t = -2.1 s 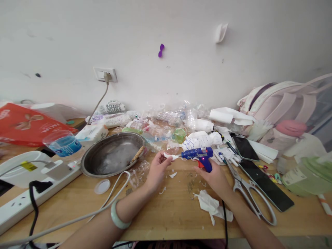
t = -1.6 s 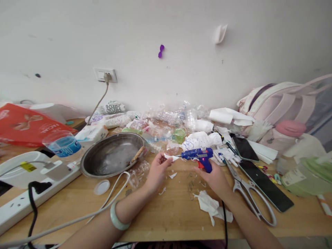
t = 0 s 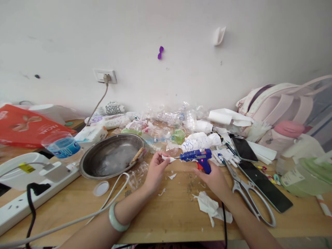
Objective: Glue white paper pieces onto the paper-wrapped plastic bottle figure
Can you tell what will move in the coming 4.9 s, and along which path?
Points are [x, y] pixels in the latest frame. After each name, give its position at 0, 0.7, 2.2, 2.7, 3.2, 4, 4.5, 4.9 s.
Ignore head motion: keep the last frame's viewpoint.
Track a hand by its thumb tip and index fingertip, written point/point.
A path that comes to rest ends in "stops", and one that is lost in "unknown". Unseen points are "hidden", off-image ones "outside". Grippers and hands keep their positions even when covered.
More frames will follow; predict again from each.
blue hot glue gun: [199, 156] [200, 156] [203, 155] [204, 154] [195, 142] [194, 147] stops
small white paper piece: [170, 159] [170, 158] [173, 160] [173, 159] [178, 161] [184, 167] stops
left hand: [170, 159]/[167, 158] [171, 159]/[168, 156] [174, 159]/[171, 159] [174, 158]/[172, 160] [174, 165]/[177, 163] [181, 174]/[183, 169] [180, 169]/[184, 165] [180, 168]/[182, 162]
right hand: [196, 169]/[198, 167] [197, 168]/[199, 167] [198, 166]/[202, 168] [198, 165]/[203, 167] [186, 152]/[189, 155] [190, 158]/[190, 162] [188, 163]/[191, 162] [186, 163]/[190, 164]

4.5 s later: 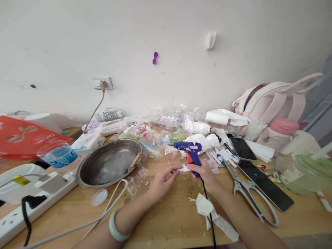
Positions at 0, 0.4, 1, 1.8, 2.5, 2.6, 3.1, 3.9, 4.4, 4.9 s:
small white paper piece: [184, 169] [185, 171] [185, 172] [186, 172] [187, 177] [187, 177] [188, 179] [187, 179] [188, 179] [182, 176]
left hand: [179, 172]/[183, 168] [179, 172]/[181, 165] [180, 170]/[181, 169] [181, 173]/[184, 170] [181, 179]/[187, 177] [182, 180]/[187, 180] [183, 179]/[186, 184] [183, 181]/[181, 181] [186, 180]/[181, 179] [180, 167]/[176, 170]
right hand: [187, 166]/[190, 164] [185, 166]/[189, 167] [184, 167]/[188, 167] [184, 167]/[188, 166] [184, 172]/[187, 168] [184, 172]/[186, 169] [183, 174]/[186, 170] [183, 173]/[186, 171] [182, 173]/[185, 169] [182, 171]/[186, 169]

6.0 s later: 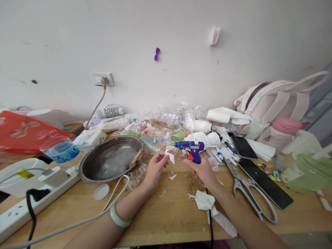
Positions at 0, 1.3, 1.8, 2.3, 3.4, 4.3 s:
small white paper piece: [171, 157] [167, 155] [179, 164] [180, 165] stops
left hand: [169, 156]/[168, 157] [166, 153]/[165, 156] [178, 162]/[176, 164] [179, 163]/[177, 165] [176, 161]/[175, 165] [177, 161]/[175, 167]
right hand: [185, 159]/[189, 160] [187, 164]/[188, 162] [184, 160]/[188, 162] [183, 165]/[186, 163] stops

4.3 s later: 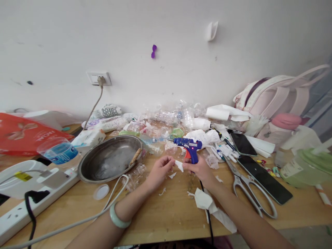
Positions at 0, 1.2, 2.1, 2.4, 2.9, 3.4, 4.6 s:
blue hot glue gun: [190, 146] [191, 146] [224, 141] [226, 140] [227, 140] [229, 139] [220, 139]
small white paper piece: [179, 165] [180, 165] [205, 144] [208, 144] [208, 144] [211, 141] [200, 145]
left hand: [176, 159]/[174, 166] [176, 160]/[174, 165] [179, 165]/[182, 167] [184, 157]/[186, 148] [191, 154]/[185, 146] [196, 152]/[192, 144] [190, 161]/[184, 147]
right hand: [183, 164]/[186, 160] [183, 163]/[187, 160] [207, 145]/[211, 149] [210, 146]/[214, 150] [211, 147]/[215, 149] [213, 144]/[217, 143] [203, 148]/[208, 146]

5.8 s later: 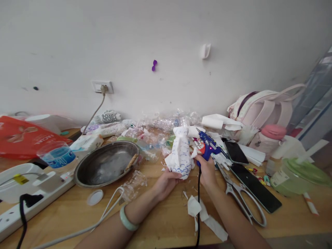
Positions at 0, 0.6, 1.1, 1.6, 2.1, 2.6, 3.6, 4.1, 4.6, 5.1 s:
blue hot glue gun: [208, 145] [204, 144] [200, 146] [201, 145] [201, 146] [199, 146] [194, 148] [200, 150] [197, 150] [194, 150]
small white paper piece: [194, 153] [192, 157] [186, 155] [186, 154] [187, 154] [186, 154] hidden hidden [183, 178] [183, 178]
paper-wrapped bottle figure: [180, 153] [175, 149] [173, 149] [173, 148] [173, 148] [172, 148] [167, 147] [170, 148] stops
left hand: [182, 175]/[183, 161] [176, 169]/[177, 156] [174, 169]/[175, 157] [174, 169]/[174, 154] [173, 169]/[174, 154] [172, 168]/[173, 154] [170, 165]/[170, 159] [171, 166]/[172, 159] [172, 168]/[173, 157] [171, 167]/[173, 156]
right hand: [195, 155]/[199, 151] [195, 156]/[197, 154] [190, 154]/[193, 153] [190, 155]/[193, 156] [194, 157]/[195, 158] [193, 157]/[193, 156] [191, 160]/[191, 157] [195, 154]/[197, 156] unknown

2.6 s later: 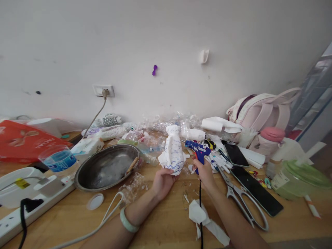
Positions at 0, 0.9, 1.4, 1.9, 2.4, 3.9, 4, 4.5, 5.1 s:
blue hot glue gun: [199, 149] [195, 151] [201, 153] [197, 153] [194, 153] [185, 161] stops
small white paper piece: [187, 157] hidden hidden [184, 181] [184, 181] [184, 181] [183, 182] [179, 180] [193, 152]
paper-wrapped bottle figure: [173, 151] [168, 150] [171, 151] [172, 151] [171, 151] [167, 148] [167, 148] [166, 149] [176, 153]
left hand: [173, 171]/[174, 156] [170, 168]/[170, 162] [172, 169]/[173, 162] [172, 170]/[174, 160] [172, 170]/[174, 159] [169, 168]/[169, 157] [168, 168]/[169, 157] [167, 171]/[164, 158] [171, 176]/[171, 166]

